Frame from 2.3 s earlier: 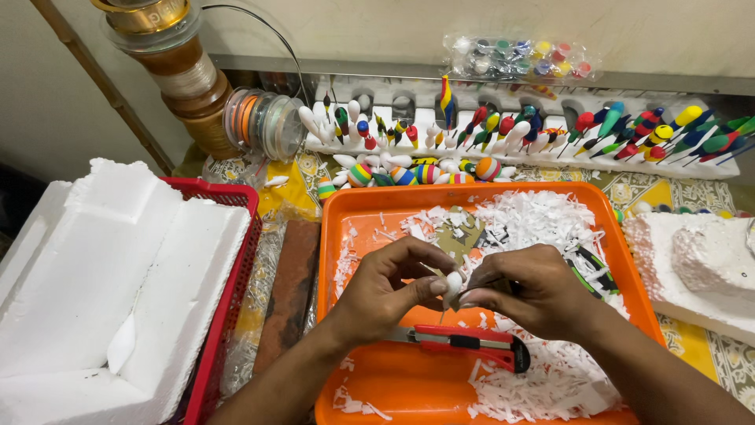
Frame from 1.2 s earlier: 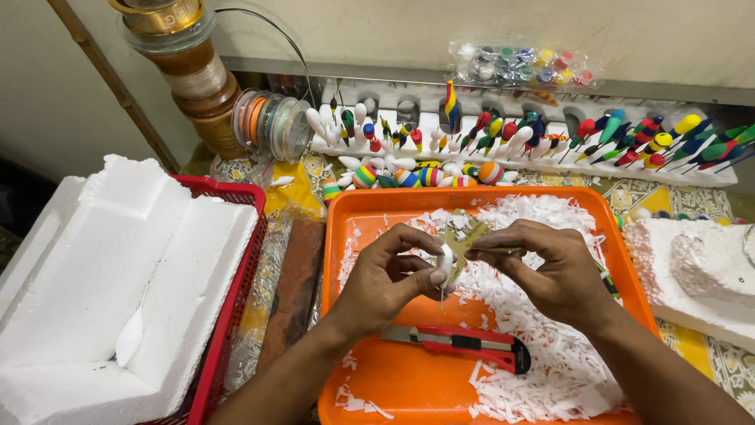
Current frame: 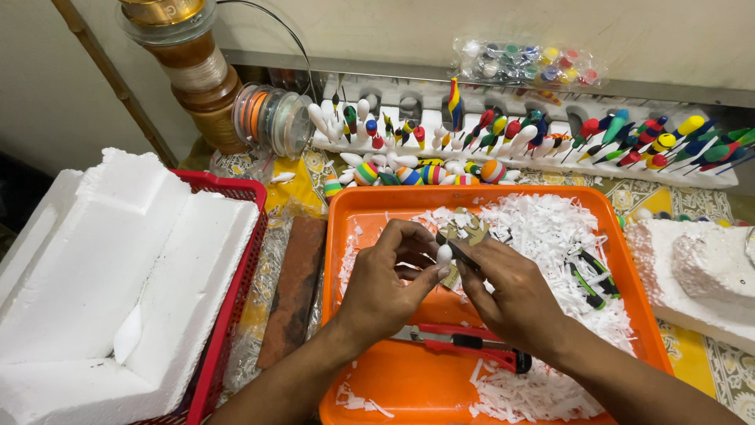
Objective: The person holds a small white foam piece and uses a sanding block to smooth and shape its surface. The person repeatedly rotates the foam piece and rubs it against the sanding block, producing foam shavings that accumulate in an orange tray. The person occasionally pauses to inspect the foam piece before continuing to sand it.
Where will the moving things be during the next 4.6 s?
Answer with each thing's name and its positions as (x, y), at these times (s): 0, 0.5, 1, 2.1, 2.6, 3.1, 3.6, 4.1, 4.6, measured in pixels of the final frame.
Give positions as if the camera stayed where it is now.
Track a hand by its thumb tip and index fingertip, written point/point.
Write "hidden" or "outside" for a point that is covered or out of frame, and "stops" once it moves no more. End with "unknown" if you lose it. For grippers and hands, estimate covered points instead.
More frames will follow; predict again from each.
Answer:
small folded sandpaper block: (460, 256) (458, 261) (458, 262) (455, 268) (455, 269) (451, 272) (453, 274) stops
left hand: (446, 270)/(430, 244) (444, 272)/(428, 250) (445, 274)/(431, 251) (444, 277)/(432, 256) (444, 279)/(436, 263) (442, 278)/(430, 260) (439, 277)/(433, 261) (444, 279)/(434, 263) (443, 278)/(428, 263)

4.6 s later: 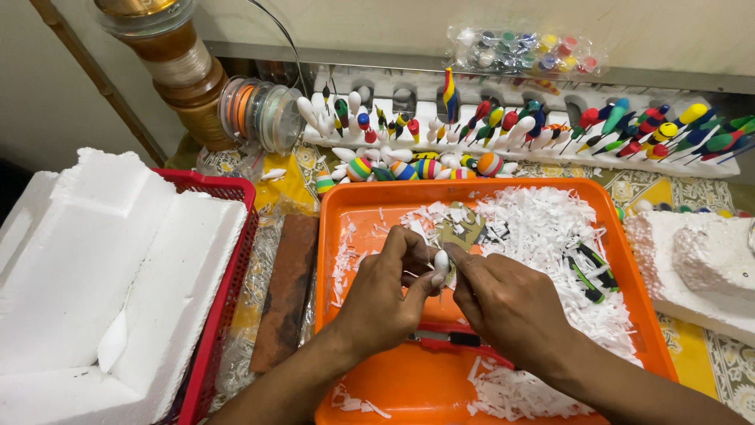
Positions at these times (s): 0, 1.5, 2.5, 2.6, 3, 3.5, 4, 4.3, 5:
small white foam float on a stick: (441, 262) (444, 261) (439, 254) (441, 255) (449, 265) (444, 263) (435, 247) stops
small folded sandpaper block: (453, 268) (458, 261) (457, 263) (471, 255) (462, 262) (457, 263) stops
left hand: (439, 277)/(423, 261) (436, 275)/(421, 256) (431, 269)/(411, 256) (435, 271)/(412, 253) (439, 277)/(418, 255) (433, 275)/(412, 258) (441, 265)/(430, 240) (443, 264)/(433, 245) (442, 259)/(444, 244)
right hand: (461, 276)/(446, 238) (471, 275)/(450, 241) (472, 283)/(450, 248) (481, 271)/(458, 236) (469, 276)/(450, 241) (462, 277)/(448, 244) (462, 273)/(446, 242) (459, 270)/(446, 247) (458, 265)/(444, 235)

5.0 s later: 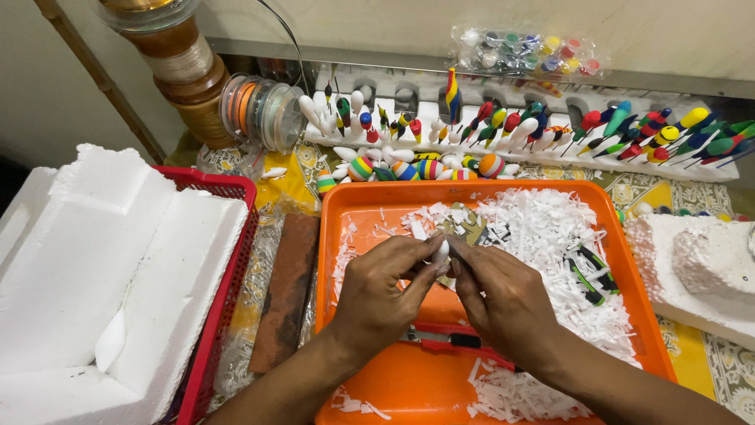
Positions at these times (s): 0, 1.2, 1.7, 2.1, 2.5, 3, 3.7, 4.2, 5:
small folded sandpaper block: (459, 260) (460, 259) (471, 241) (463, 255) (454, 259) (453, 261) (456, 260) (456, 259) (454, 253)
left hand: (444, 261)/(446, 245) (441, 259)/(445, 244) (441, 269)/(435, 243) (443, 267)/(433, 231) (445, 269)/(434, 247) (443, 270)/(432, 249) (438, 265)/(436, 252) stops
right hand: (459, 267)/(445, 236) (459, 270)/(449, 242) (471, 255)/(461, 223) (466, 268)/(452, 236) (462, 272)/(446, 239) (460, 273)/(446, 245) (463, 273)/(446, 240) (460, 271)/(446, 239) (453, 265)/(443, 235)

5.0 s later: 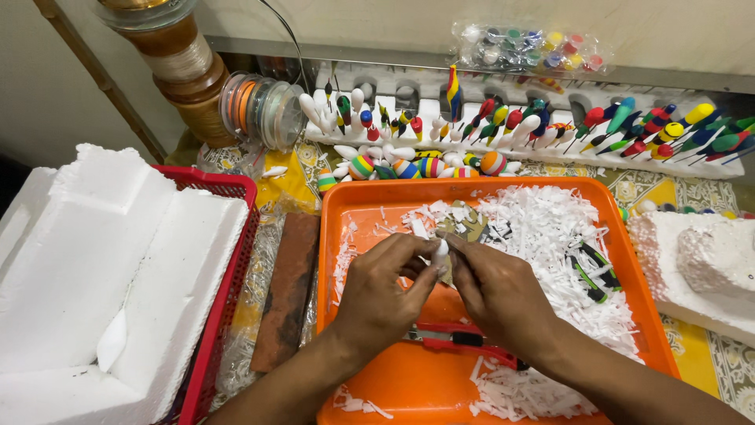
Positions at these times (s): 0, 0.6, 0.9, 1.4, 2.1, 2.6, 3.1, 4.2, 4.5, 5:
left hand: (440, 263)/(438, 255) (442, 268)/(444, 257) (441, 268)/(448, 250) (443, 262)/(441, 237) (440, 263)/(434, 254) (439, 262)/(435, 254) (439, 265)/(435, 257) (442, 268)/(444, 248) (445, 268)/(443, 260) (439, 260)/(437, 243)

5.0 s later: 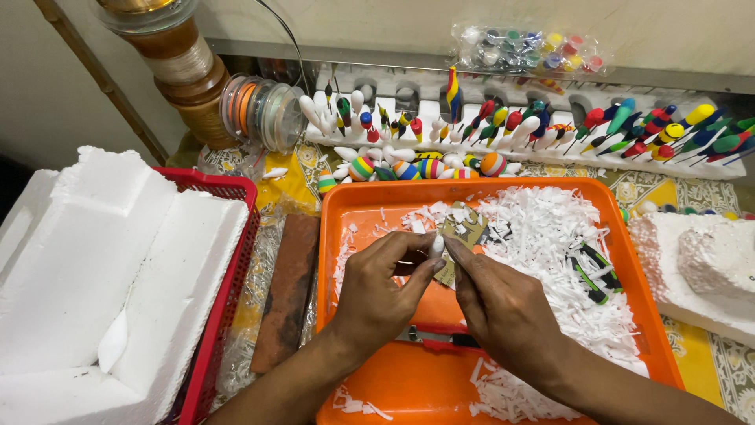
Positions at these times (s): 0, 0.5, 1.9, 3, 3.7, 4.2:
small folded sandpaper block: (455, 260) (454, 255) (457, 251) (524, 231) (495, 251) (494, 251)
left hand: (439, 262)/(436, 245) (439, 267)/(437, 256) (443, 274)/(427, 239) (425, 239)/(420, 230) (438, 260)/(428, 226) (437, 253)/(433, 232)
right hand: (460, 274)/(448, 240) (457, 268)/(445, 233) (458, 269)/(444, 235) (513, 229)/(543, 254) (465, 248)/(457, 263) (502, 227)/(466, 254)

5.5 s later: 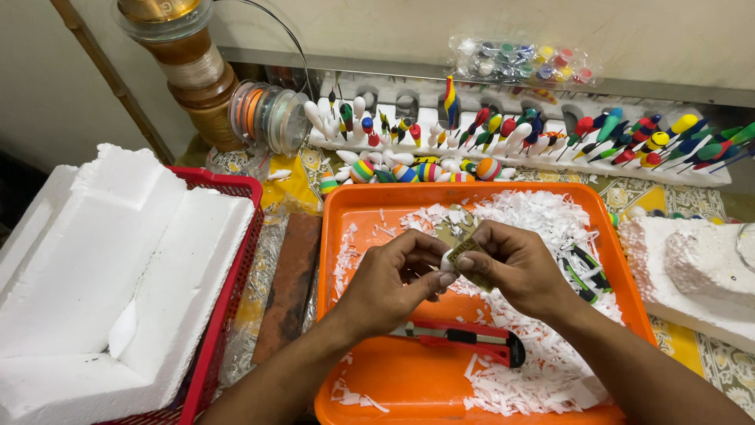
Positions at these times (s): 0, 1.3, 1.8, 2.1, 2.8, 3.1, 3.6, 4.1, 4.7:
small white foam float on a stick: (447, 262) (450, 277) (451, 280) (451, 273) (447, 272) (446, 274) (446, 277) (447, 266) (445, 272)
small folded sandpaper block: (470, 256) (472, 262) (471, 260) (485, 259) (474, 256) stops
left hand: (448, 278)/(447, 258) (449, 289)/(452, 269) (449, 290)/(457, 274) (446, 284)/(457, 268) (449, 288)/(450, 272) (448, 288)/(447, 273) (454, 287)/(444, 279) (446, 278)/(449, 262) (446, 282)/(450, 266)
right hand: (458, 258)/(467, 264) (453, 274)/(472, 272) (453, 274)/(474, 274) (471, 265)/(483, 267) (456, 264)/(474, 269) (455, 265)/(477, 270) (451, 271)/(474, 268) (463, 261)/(473, 263) (456, 266)/(474, 270)

